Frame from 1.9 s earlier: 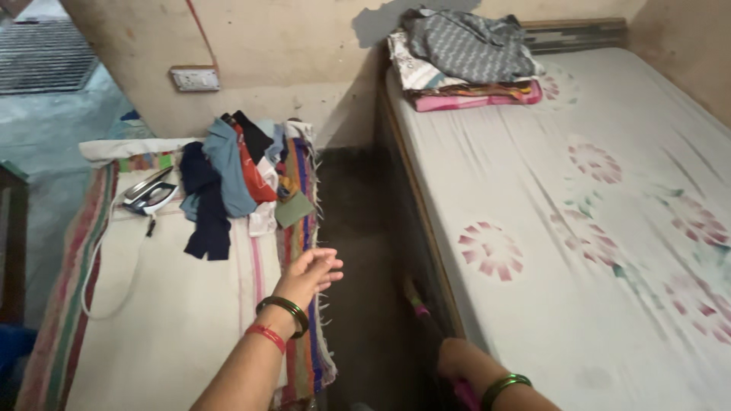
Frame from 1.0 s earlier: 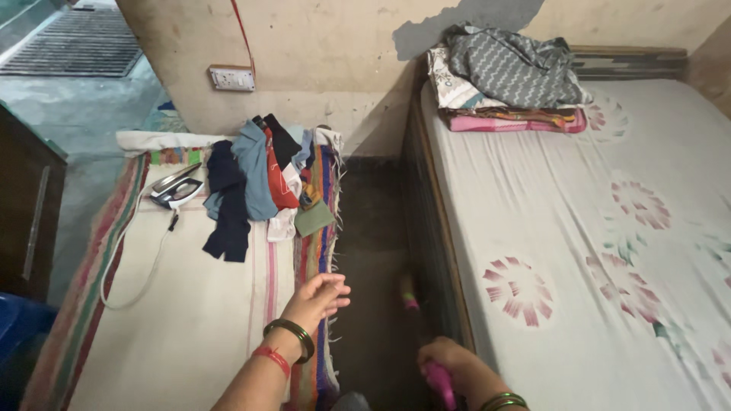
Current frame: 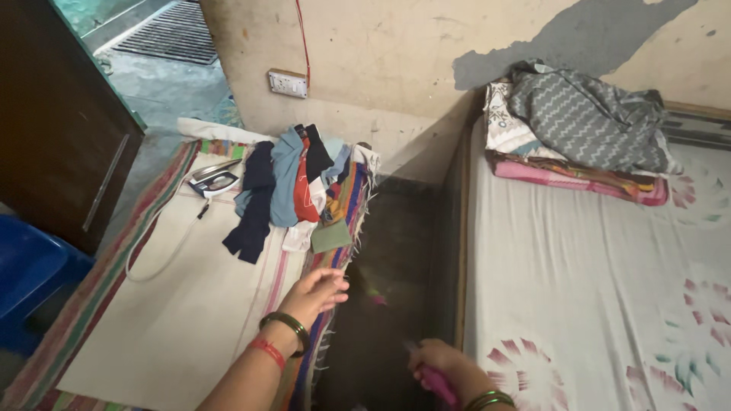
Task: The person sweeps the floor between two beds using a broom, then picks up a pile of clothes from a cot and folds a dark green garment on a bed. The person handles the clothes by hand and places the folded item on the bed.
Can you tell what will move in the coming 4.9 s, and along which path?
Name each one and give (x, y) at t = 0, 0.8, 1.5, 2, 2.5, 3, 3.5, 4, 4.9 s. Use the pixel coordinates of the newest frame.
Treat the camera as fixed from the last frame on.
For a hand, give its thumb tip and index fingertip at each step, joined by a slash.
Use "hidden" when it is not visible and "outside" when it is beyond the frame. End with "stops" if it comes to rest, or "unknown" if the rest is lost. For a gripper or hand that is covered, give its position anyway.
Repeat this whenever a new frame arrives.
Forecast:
broom with pink handle: (395, 324) (418, 256) (422, 228) (426, 189) (422, 174) (434, 167) (443, 165) (439, 186) (414, 264)
left hand: (337, 278)/(342, 275) (340, 187)/(345, 191) (356, 165)/(360, 169) (358, 143)/(362, 149) (361, 125)/(363, 133) (373, 124)/(373, 130) (369, 130)/(370, 135) (374, 143)/(377, 147) (346, 199)/(351, 204)
right hand: (410, 362)/(412, 359) (426, 285)/(429, 280) (424, 250)/(429, 249) (429, 207)/(429, 212) (427, 190)/(429, 194) (448, 185)/(447, 182) (466, 179)/(460, 178) (466, 197)/(457, 194) (453, 285)/(448, 278)

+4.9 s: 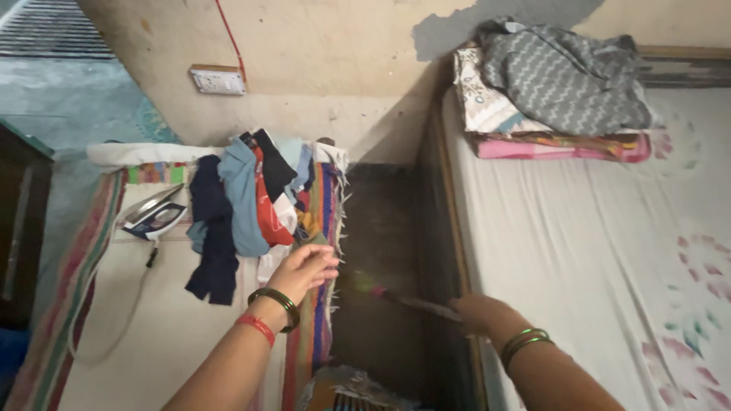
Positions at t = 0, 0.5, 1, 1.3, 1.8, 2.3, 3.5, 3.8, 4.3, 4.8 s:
broom with pink handle: (418, 305) (469, 314) (471, 393) (490, 392) outside outside outside outside outside outside
left hand: (326, 255)/(333, 253) (351, 296)/(356, 290) (381, 360)/(383, 348) outside/(371, 398) outside outside outside outside outside outside
right hand: (469, 329)/(459, 315) (512, 351)/(502, 339) outside outside outside outside outside outside outside outside

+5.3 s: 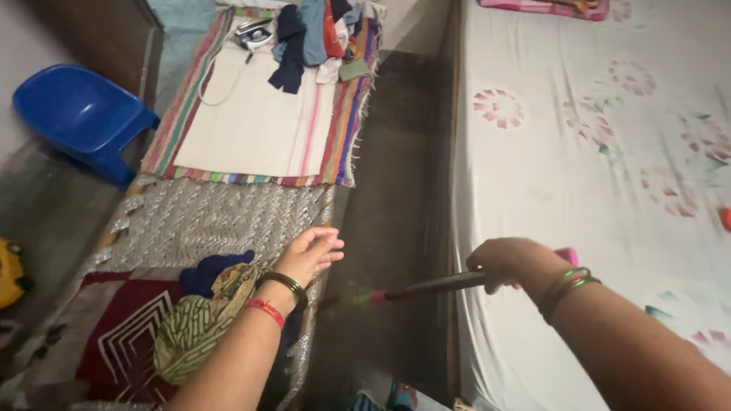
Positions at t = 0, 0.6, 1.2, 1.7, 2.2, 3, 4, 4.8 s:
broom with pink handle: (423, 288) (437, 250) (434, 296) (417, 277) (408, 273) (416, 231) (394, 235) (399, 249)
left hand: (330, 237)/(336, 234) (341, 239)/(343, 234) (348, 241)/(347, 238) (342, 244)/(342, 241) (329, 248)/(329, 245) (326, 240)/(328, 238) (266, 219)/(275, 215) (282, 234)/(292, 230)
right hand: (495, 288)/(481, 280) (498, 256)/(487, 248) (479, 280)/(476, 274) (471, 263)/(465, 261) (454, 268)/(446, 264) (457, 248)/(458, 241) (404, 263)/(409, 265) (403, 281)/(405, 286)

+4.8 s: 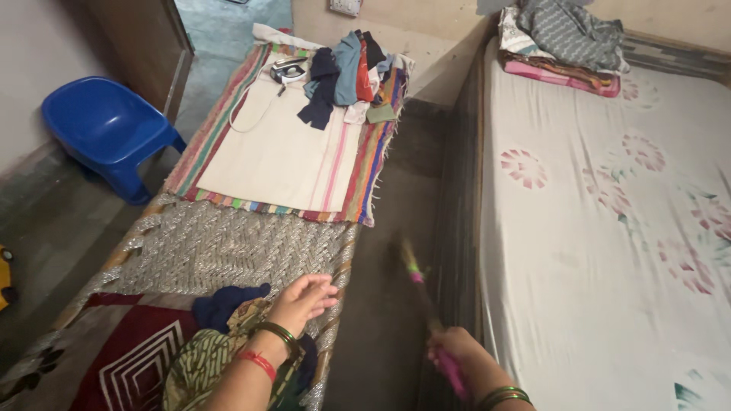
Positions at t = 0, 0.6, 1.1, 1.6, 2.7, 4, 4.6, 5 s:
broom with pink handle: (427, 304) (403, 315) (422, 355) (400, 346) outside outside outside outside
left hand: (322, 284)/(330, 280) (332, 292)/(338, 286) (334, 359)/(341, 347) outside outside outside outside outside
right hand: (430, 340)/(432, 345) (425, 354)/(426, 358) (437, 378)/(442, 384) outside outside outside outside outside

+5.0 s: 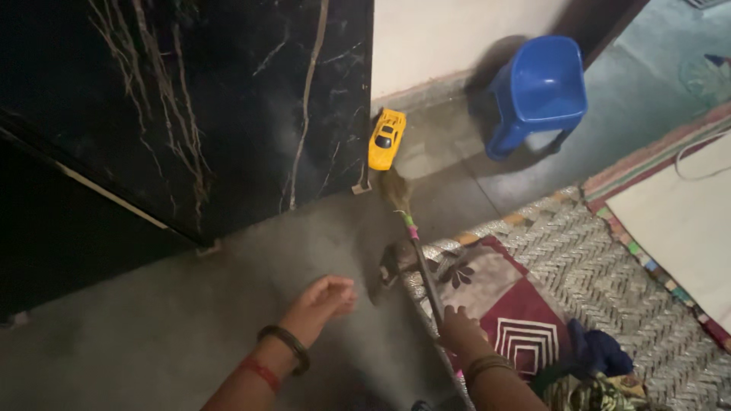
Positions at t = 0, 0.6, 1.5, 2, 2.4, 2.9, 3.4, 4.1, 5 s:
bundle of green patterned and navy clothes: (594, 382) (594, 382) (594, 382) (626, 406) (596, 380) (573, 376) outside hidden hidden
left hand: (344, 291)/(351, 286) (408, 287)/(415, 284) (559, 373)/(557, 365) (541, 367)/(526, 354) (510, 338)/(502, 329) (504, 348)/(504, 362) (681, 392)/outside unknown
right hand: (437, 340)/(447, 315) (472, 332)/(484, 311) outside (532, 396)/(525, 378) outside (543, 387)/(532, 378) outside unknown

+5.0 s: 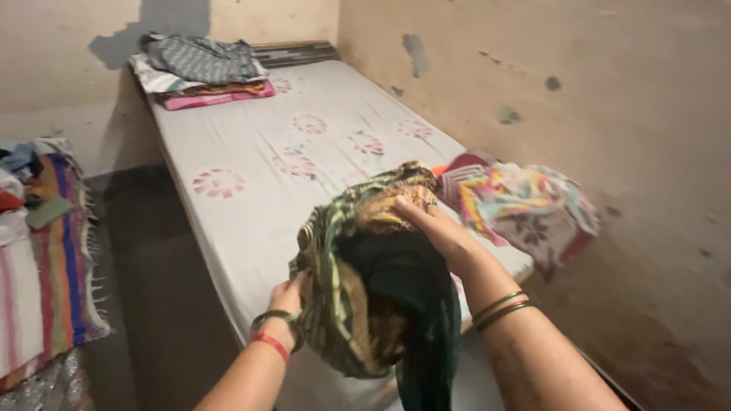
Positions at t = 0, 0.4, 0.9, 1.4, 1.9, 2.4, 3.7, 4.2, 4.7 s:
bundle of green patterned and navy clothes: (360, 268) (318, 261) stops
dark green sheer garment: (413, 308) (374, 289) (374, 289) (383, 275) (478, 224) (471, 207) (438, 221) (516, 204) (532, 210)
left hand: (303, 271)/(315, 278) (299, 259)/(302, 263) (331, 276)/(333, 282) (357, 273)/(353, 273) (464, 209)/(451, 190) (407, 219)/(398, 215) (453, 223)/(445, 215) (518, 183)/(504, 188) (504, 195)/(489, 200)
right hand: (405, 208)/(395, 210) (388, 241)/(392, 243) (357, 281)/(356, 270) (384, 252)/(376, 253) (463, 180)/(457, 184) (493, 148)/(487, 142) (453, 221)/(452, 223) (520, 178)/(520, 183) (591, 146)/(584, 149)

